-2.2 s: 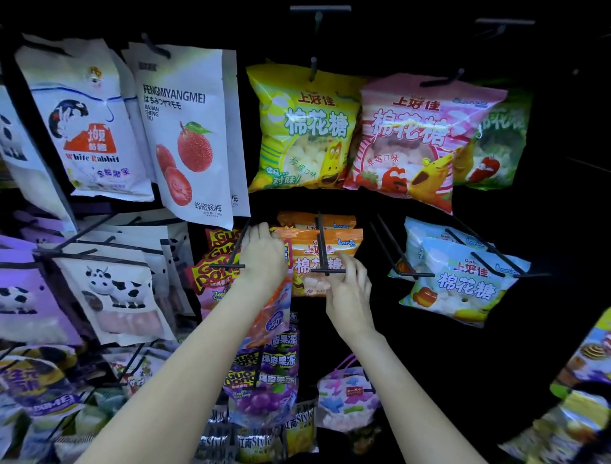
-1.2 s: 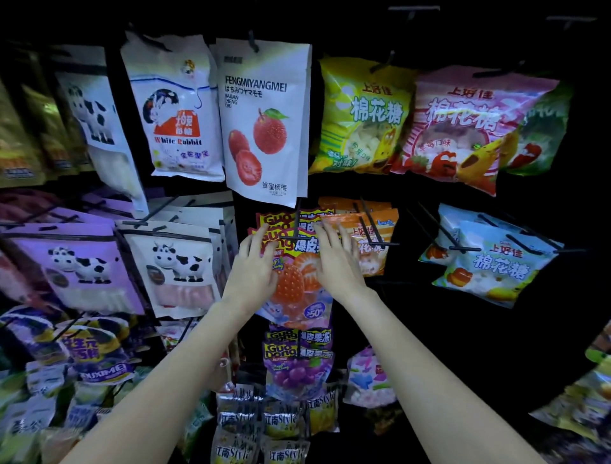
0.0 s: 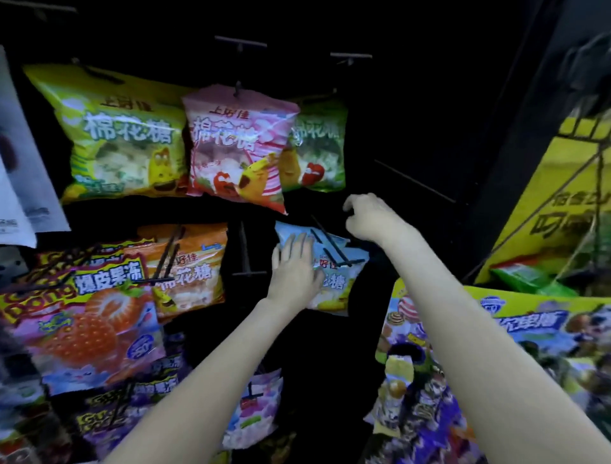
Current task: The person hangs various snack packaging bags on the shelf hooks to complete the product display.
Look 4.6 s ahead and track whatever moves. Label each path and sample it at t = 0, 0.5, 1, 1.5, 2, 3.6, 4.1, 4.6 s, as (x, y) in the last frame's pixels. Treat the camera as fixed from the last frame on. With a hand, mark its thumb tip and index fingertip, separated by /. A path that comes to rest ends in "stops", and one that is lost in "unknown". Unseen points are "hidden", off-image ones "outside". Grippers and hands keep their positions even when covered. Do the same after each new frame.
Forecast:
blue marshmallow bag: (327, 273) (326, 277) (323, 290) (322, 284) stops
left hand: (320, 262)/(310, 231) (325, 265)/(318, 235) (328, 261)/(324, 233) (243, 198)/(238, 165) (229, 170)/(185, 115) unknown
right hand: (354, 217)/(347, 207) (335, 246)/(330, 248) (357, 238)/(343, 237) (292, 176)/(302, 134) (246, 172)/(275, 135) (282, 154)/(321, 125) (299, 164)/(328, 117) (266, 179)/(277, 133)

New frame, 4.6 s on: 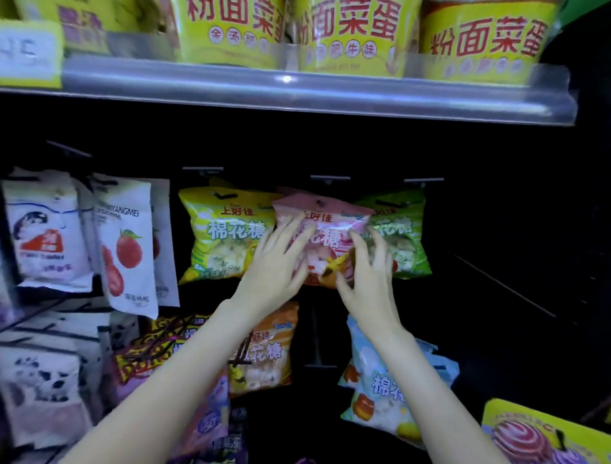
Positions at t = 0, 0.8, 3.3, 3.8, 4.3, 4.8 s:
pink marshmallow bag: (323, 239) (313, 243) hidden hidden (315, 239) (307, 240)
left hand: (307, 253)/(311, 222) (219, 253)/(207, 203) unknown
right hand: (341, 272)/(353, 232) (237, 256)/(255, 213) unknown

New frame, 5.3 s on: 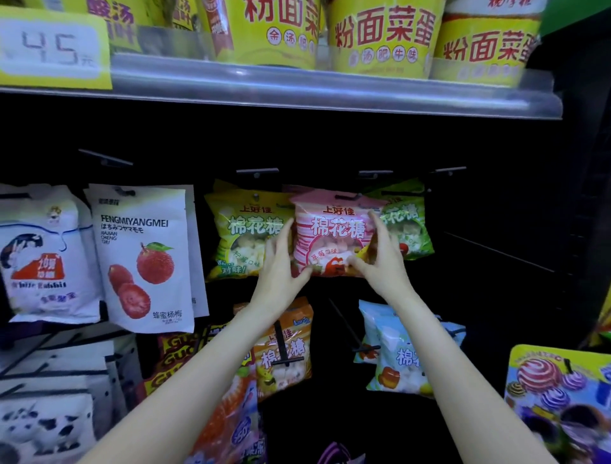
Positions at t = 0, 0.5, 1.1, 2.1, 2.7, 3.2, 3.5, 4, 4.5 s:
pink marshmallow bag: (334, 234) (355, 240) stops
White Rabbit candy bag: (48, 255) (48, 255) (48, 255) (58, 255) (65, 255) (40, 263) (33, 267) (20, 257) (20, 257)
left hand: (313, 263)/(291, 212) (164, 291)/(154, 258) (99, 278)/(79, 240) (16, 272)/outside (15, 240)/(29, 239) outside outside outside outside
right hand: (348, 254)/(369, 209) (224, 281)/(230, 253) (181, 255)/(170, 247) (46, 299)/(68, 258) (69, 248)/(77, 239) (61, 248)/(77, 239) (51, 251)/(59, 245) outside outside/(2, 267)

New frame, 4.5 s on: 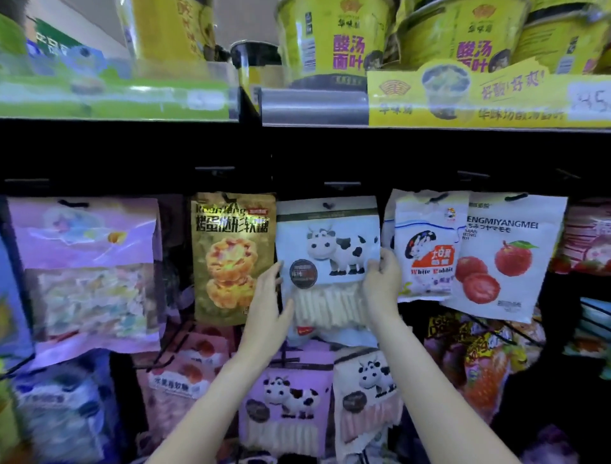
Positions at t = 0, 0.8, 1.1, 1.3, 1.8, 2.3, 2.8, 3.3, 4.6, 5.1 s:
purple cow candy pouch: (286, 407) (286, 407) (286, 407) (286, 402) (283, 406) (289, 402) (277, 400) (276, 397) (281, 397) (281, 397)
left hand: (291, 292)/(283, 255) (298, 316)/(284, 271) (256, 359)/(261, 334) (245, 370)/(255, 340) (268, 361)/(266, 332) (258, 376)/(259, 350) (299, 410)/(310, 368) (302, 406)/(307, 363) (359, 364)/(360, 345) (359, 363)/(360, 343)
right hand: (375, 260)/(370, 251) (363, 283)/(371, 267) (338, 348)/(332, 330) (317, 366)/(313, 343) (308, 355)/(303, 345) (326, 372)/(319, 355) (391, 343)/(380, 326) (392, 340)/(378, 336) (394, 326)/(380, 330) (376, 328)/(372, 319)

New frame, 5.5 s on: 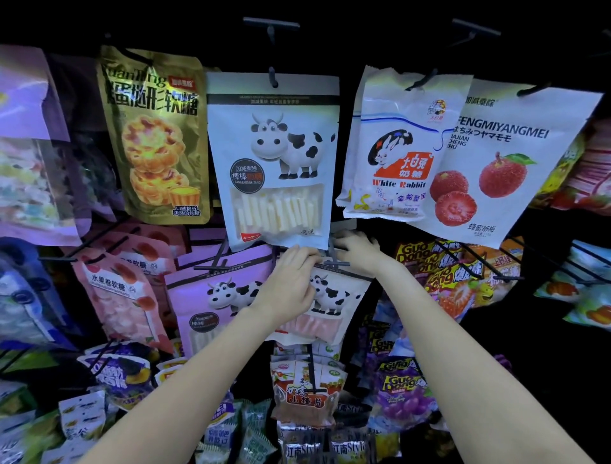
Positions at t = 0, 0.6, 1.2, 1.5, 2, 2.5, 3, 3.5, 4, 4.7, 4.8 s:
purple cow candy pouch: (218, 304) (218, 304) (229, 305) (244, 299) stops
white cow candy pouch: (320, 303) (327, 303) (346, 295) stops
pink fruit roll candy bag: (119, 297) (119, 297) (119, 297) (129, 297) (144, 298) (120, 297) stops
yellow and purple prune pouch: (201, 393) (201, 393) (201, 393) (201, 393) (201, 393) (201, 393) (198, 390) (195, 395) (196, 397) (193, 401) (191, 400)
left hand: (305, 280)/(314, 260) (286, 299)/(298, 274) (168, 318)/(181, 294) (67, 312)/(78, 283) (64, 281)/(79, 249) (29, 351)/(51, 317) (164, 380)/(174, 355) (176, 376)/(180, 353) (180, 369)/(193, 344) (182, 372)/(188, 348) (168, 378)/(172, 358)
right hand: (329, 248)/(321, 241) (352, 252)/(345, 234) (242, 291)/(233, 276) (120, 317)/(120, 290) (115, 266)/(140, 250) (110, 299)/(108, 284) (210, 382)/(212, 352) (194, 383)/(207, 365) (186, 376)/(216, 350) (193, 375)/(210, 358) (196, 381)/(213, 360)

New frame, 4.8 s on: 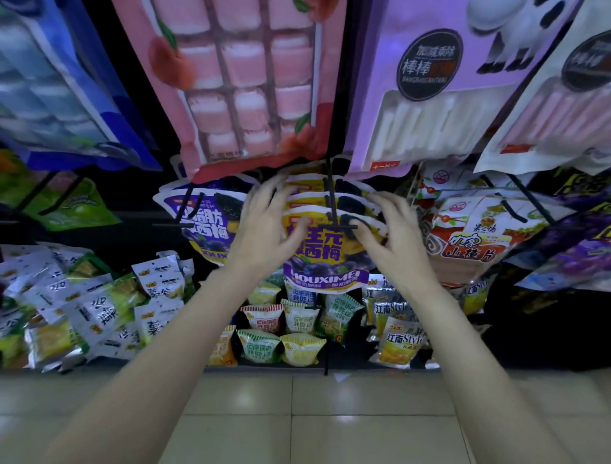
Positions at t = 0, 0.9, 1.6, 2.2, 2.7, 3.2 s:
purple and white prune pouch: (202, 223) (209, 242) (205, 240) (210, 238) stops
left hand: (306, 216)/(293, 193) (169, 209)/(173, 204) (137, 224)/(143, 208) (412, 262)/(427, 246) (482, 217)/(479, 197) (457, 214)/(457, 184)
right hand: (353, 219)/(361, 195) (219, 215)/(224, 206) (219, 217)/(224, 189) (529, 285)/(523, 257) (523, 220)/(510, 192) (524, 221)/(525, 178)

